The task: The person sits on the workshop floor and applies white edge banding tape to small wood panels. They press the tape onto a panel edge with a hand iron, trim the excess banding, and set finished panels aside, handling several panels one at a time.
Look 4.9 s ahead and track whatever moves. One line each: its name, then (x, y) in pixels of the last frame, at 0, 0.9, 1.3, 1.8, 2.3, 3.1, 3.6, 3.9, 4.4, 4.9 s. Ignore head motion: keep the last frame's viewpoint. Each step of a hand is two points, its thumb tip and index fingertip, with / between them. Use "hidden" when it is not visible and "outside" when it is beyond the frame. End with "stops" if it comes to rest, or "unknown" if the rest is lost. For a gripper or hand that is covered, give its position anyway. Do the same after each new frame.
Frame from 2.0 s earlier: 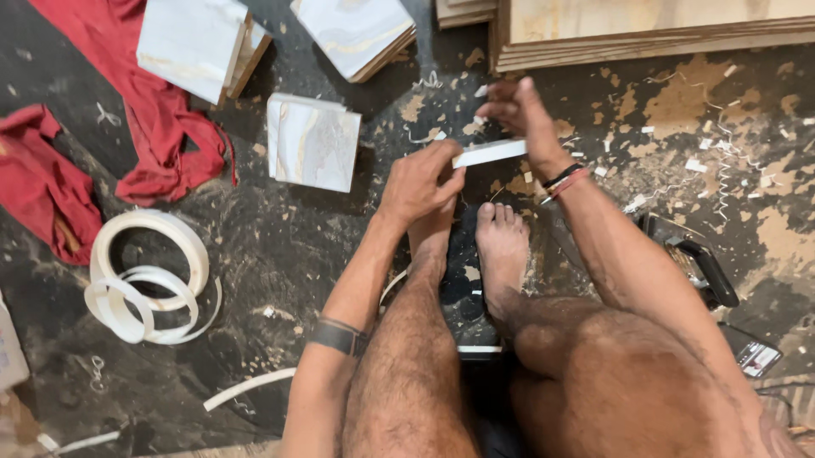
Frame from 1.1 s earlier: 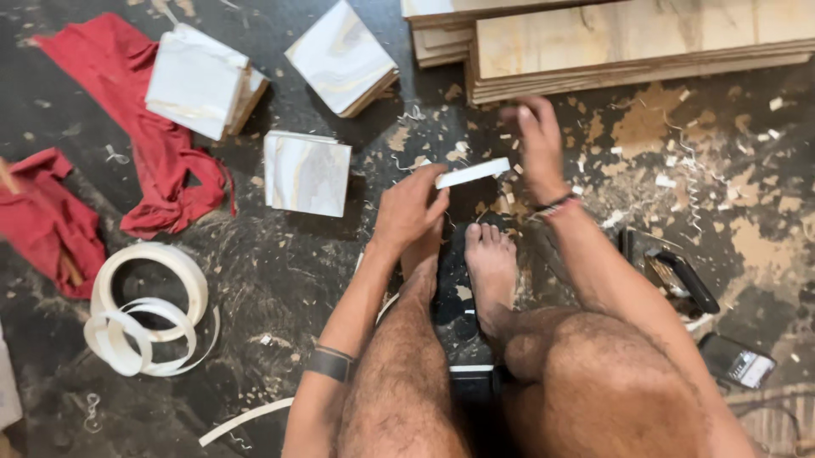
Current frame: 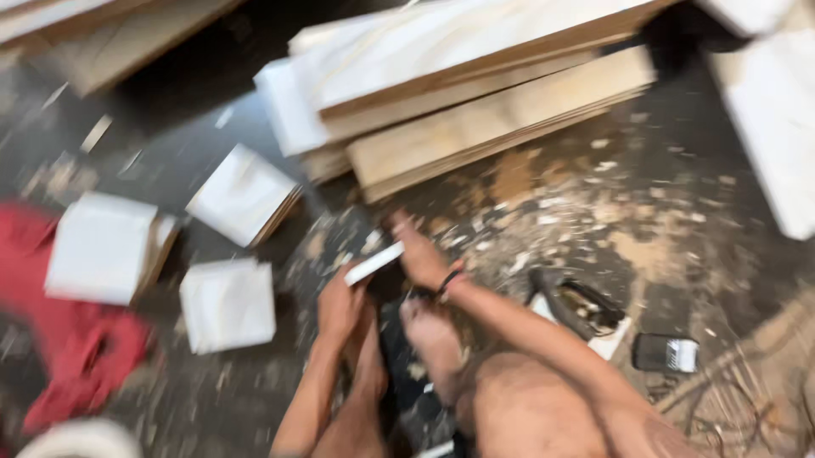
square marble-patterned panel with grey and gold veins: (374, 266) (373, 275) (387, 264) (381, 271) (396, 251) (386, 315) (319, 313) (243, 305) stops
left hand: (368, 275)/(363, 265) (359, 285)/(359, 272) (363, 284)/(360, 270) (367, 280)/(366, 262) (377, 274)/(369, 262) (368, 329)/(326, 283) (299, 339)/(261, 328) (243, 336)/(196, 342) outside outside
right hand: (400, 230)/(396, 212) (362, 291)/(337, 251) (353, 277)/(313, 252) (390, 220)/(392, 192) (434, 220)/(421, 217) (415, 313)/(394, 252) (431, 273)/(436, 283) (427, 307)/(425, 311) (438, 309)/(436, 306) (438, 306)/(433, 305)

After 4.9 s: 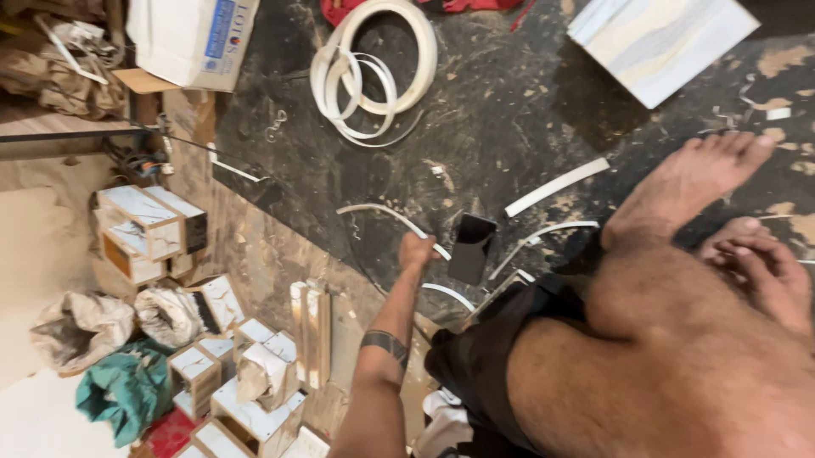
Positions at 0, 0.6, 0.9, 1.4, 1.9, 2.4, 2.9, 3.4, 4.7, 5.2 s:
white edge banding strip: (399, 219) (796, 204) (758, 174) (779, 168) (728, 191) outside outside outside outside outside
left hand: (437, 232)/(437, 240) (708, 231)/(661, 212) (634, 180)/(623, 162) (703, 192)/(689, 192) (667, 204)/(660, 197) outside outside (812, 164)/outside (768, 152)/(801, 124) (702, 224)/(759, 240)
right hand: (738, 252)/(734, 246) (801, 211)/outside (769, 221)/(770, 201) outside outside outside outside outside outside outside

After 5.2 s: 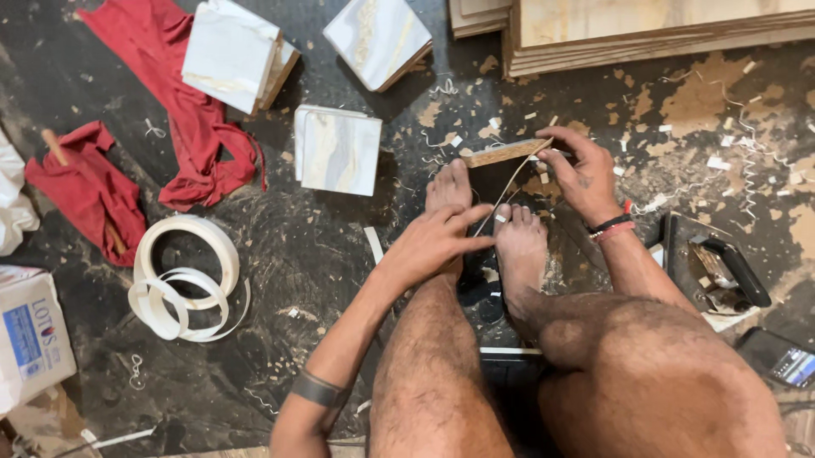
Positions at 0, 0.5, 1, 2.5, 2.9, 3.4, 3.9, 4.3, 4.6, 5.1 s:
square marble-patterned panel, pale white: (504, 154) (507, 155) (510, 151) (507, 155) (512, 154) (494, 155) (460, 164) (456, 166) (455, 165) hidden
white edge banding strip: (502, 193) (472, 167) (497, 156) (490, 159) (493, 157) (491, 157) (450, 166) (447, 166) (448, 166) hidden
black-handled metal hand iron: (713, 265) (713, 265) (713, 265) (669, 238) (621, 170) (547, 138) (467, 150) (460, 149) (457, 148) (482, 139)
left hand: (457, 249)/(488, 238) (462, 171)/(463, 131) (501, 166)/(497, 140) (495, 165)/(492, 149) (497, 165)/(495, 149) (495, 164)/(495, 147) (447, 176)/(444, 156) (450, 176)/(446, 157) stops
right hand: (544, 152)/(543, 133) (541, 152)/(541, 133) (541, 155)/(542, 133) (727, 216)/(710, 241) (677, 139)/(661, 157) (588, 93)/(595, 113) (502, 105)/(516, 123) (496, 104)/(511, 123) (495, 107)/(508, 122) (489, 114)/(499, 114)

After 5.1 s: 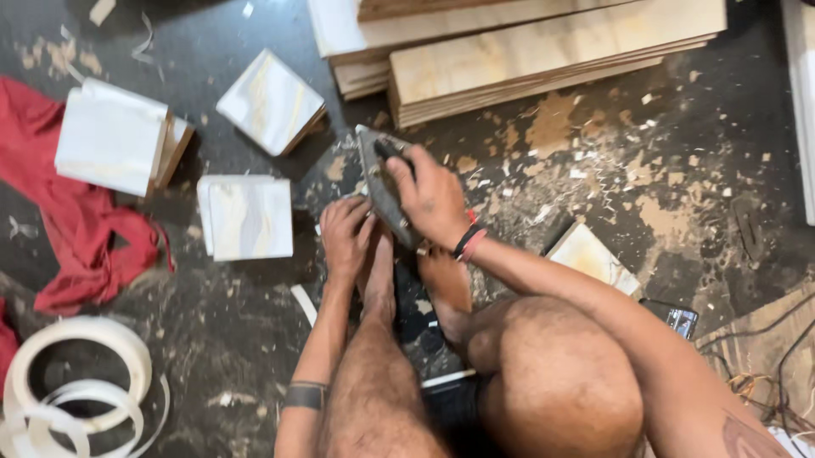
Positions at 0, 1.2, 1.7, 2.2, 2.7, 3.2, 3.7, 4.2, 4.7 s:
square marble-patterned panel, pale white: hidden (373, 212) (396, 202) (412, 199) (415, 196) (408, 200) (401, 203) (408, 199) (401, 206)
white edge banding strip: hidden (362, 214) (389, 205) (394, 204) (394, 204) (318, 234) (392, 207) (430, 194) (383, 217)
black-handled metal hand iron: (392, 184) (384, 192) (430, 180) (559, 232) (582, 258) stops
left hand: (374, 215)/(369, 204) (368, 225)/(351, 200) (387, 221)/(384, 213) (388, 215)/(385, 213) (384, 219)/(386, 214) (384, 215)/(383, 213) (386, 220)/(386, 216) (378, 227)/(376, 208) (386, 226)/(383, 210)
right hand: (395, 163)/(403, 162) (400, 172)/(407, 152) (456, 158)/(462, 142) (574, 227)/(576, 224) (499, 206)/(509, 185) (362, 174)/(384, 180) (402, 143)/(408, 166) (330, 193)/(345, 174) (408, 151)/(423, 160)

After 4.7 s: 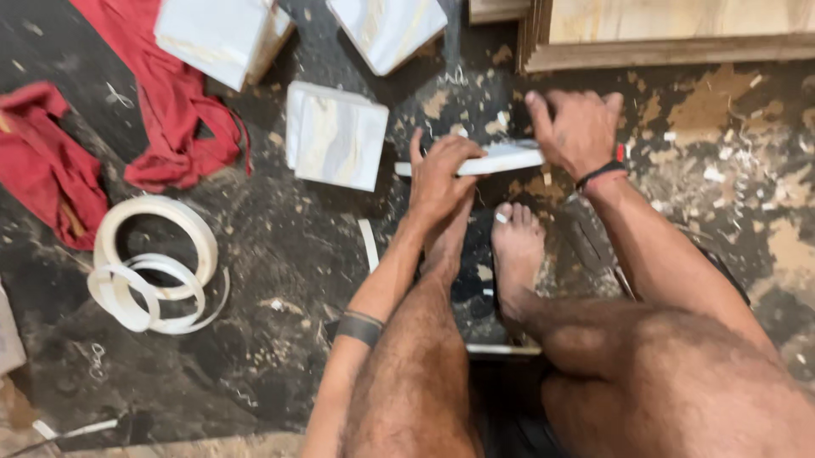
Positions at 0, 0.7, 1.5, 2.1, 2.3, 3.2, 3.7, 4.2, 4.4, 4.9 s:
square marble-patterned panel, pale white: (502, 158) (512, 155) (516, 156) (513, 159) (515, 157) (522, 168) (523, 168) (527, 166) (527, 166) (523, 159)
white edge banding strip: (478, 165) (488, 162) (489, 163) (489, 166) (490, 164) (526, 168) (526, 171) (529, 169) (529, 169) (525, 160)
black-handled metal hand iron: (707, 265) (707, 265) (707, 265) (707, 265) (707, 265) (707, 265) (689, 276) (654, 252) (607, 209) (590, 168)
left hand: (479, 176)/(481, 158) (480, 174)/(479, 158) (482, 172)/(480, 157) (484, 175)/(481, 160) (483, 174)/(479, 160) (517, 184)/(516, 163) (503, 183)/(508, 166) (506, 183)/(512, 164) (506, 183)/(511, 164) (506, 174)/(510, 158)
right hand: (531, 95)/(540, 109) (573, 145)/(565, 147) (590, 124)/(595, 129) (545, 80)/(536, 97) (581, 74)/(560, 95) (534, 177)/(535, 156) (675, 244)/(711, 234) (683, 223)/(678, 213) (654, 156)/(631, 158) (640, 103)/(622, 115)

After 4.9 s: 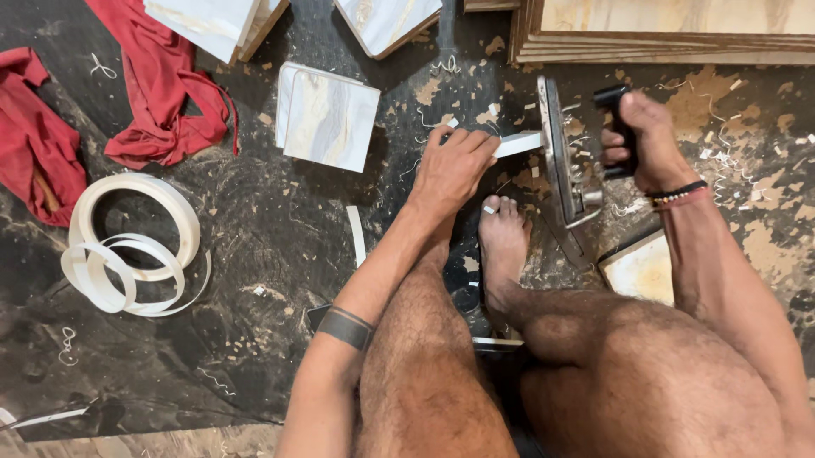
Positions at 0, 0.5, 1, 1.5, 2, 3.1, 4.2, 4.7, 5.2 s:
square marble-patterned panel, pale white: (509, 145) (501, 150) (475, 160) (464, 161) (465, 160) (463, 155) (500, 146) (504, 151) (502, 153)
white edge banding strip: (512, 146) (504, 151) (474, 160) (464, 161) (465, 160) (463, 155) (500, 149) (504, 155) (501, 156)
black-handled metal hand iron: (573, 153) (558, 149) (510, 154) (491, 163) (488, 165) (488, 158) (573, 129) (570, 150) (667, 262)
left hand: (493, 160)/(497, 143) (492, 161)/(495, 144) (470, 166)/(464, 154) (464, 159)/(458, 158) (466, 158)/(462, 157) (462, 160)/(456, 146) (465, 165)/(469, 143) stops
right hand: (624, 96)/(606, 107) (574, 111)/(586, 110) (515, 128)/(539, 122) (499, 133)/(527, 125) (496, 132)/(525, 122) (494, 127)/(522, 120) (613, 75)/(606, 84) (619, 97)/(601, 115) (680, 254)/(681, 251)

